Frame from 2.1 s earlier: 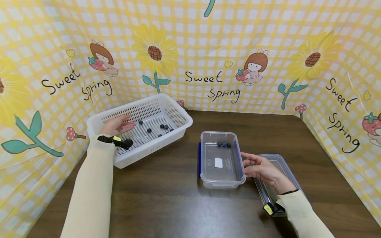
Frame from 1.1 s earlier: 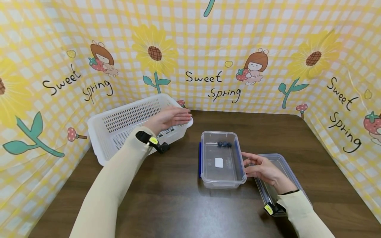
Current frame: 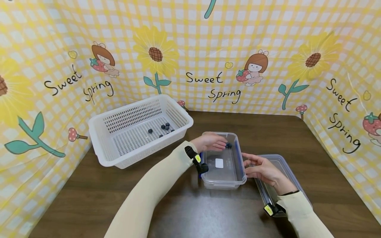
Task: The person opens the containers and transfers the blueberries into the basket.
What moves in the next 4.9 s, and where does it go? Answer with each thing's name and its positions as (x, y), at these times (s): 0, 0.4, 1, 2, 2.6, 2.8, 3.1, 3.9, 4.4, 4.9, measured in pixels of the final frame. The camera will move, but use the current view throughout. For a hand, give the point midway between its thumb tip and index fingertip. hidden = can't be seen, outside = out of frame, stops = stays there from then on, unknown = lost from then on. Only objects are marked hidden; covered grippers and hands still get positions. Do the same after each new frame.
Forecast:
blueberry: (229, 145) (229, 145) (230, 146) (234, 155) (236, 151) (235, 147) (227, 134) (171, 109) (147, 112) (160, 118)
left hand: (219, 140) (224, 143) (226, 144) (229, 152) (231, 148) (229, 144) (221, 131) (167, 108) (142, 110) (140, 112)

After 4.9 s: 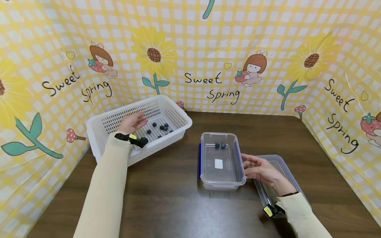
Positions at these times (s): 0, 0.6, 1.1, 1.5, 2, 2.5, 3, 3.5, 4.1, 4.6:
blueberry: (223, 145) (223, 145) (223, 145) (223, 145) (225, 146) (227, 147) (229, 148) (233, 154) (233, 150) (223, 138)
left hand: (139, 113) (165, 109) (198, 120) (215, 134) (219, 141) (223, 145) (224, 147) (229, 152) (228, 147) (218, 137)

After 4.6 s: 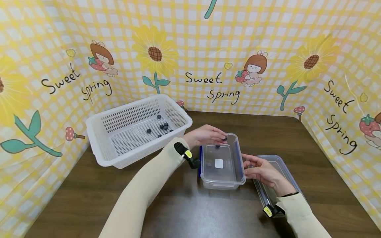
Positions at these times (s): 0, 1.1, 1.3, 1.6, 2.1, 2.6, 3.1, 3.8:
blueberry: (224, 138) (151, 108) (140, 107) (134, 110) (169, 123) stops
left hand: (218, 137) (146, 106) (135, 106) (128, 108) (127, 109) (159, 106) (193, 120) (212, 136)

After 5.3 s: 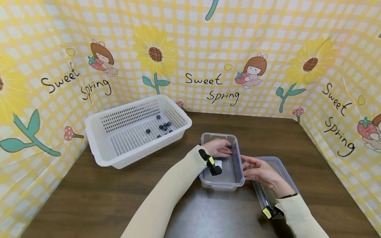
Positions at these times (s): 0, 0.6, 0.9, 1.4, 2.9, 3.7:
blueberry: (230, 147) (233, 151) (233, 151) (235, 144) (139, 113) (147, 136)
left hand: (224, 145) (228, 149) (229, 149) (229, 142) (136, 111) unknown

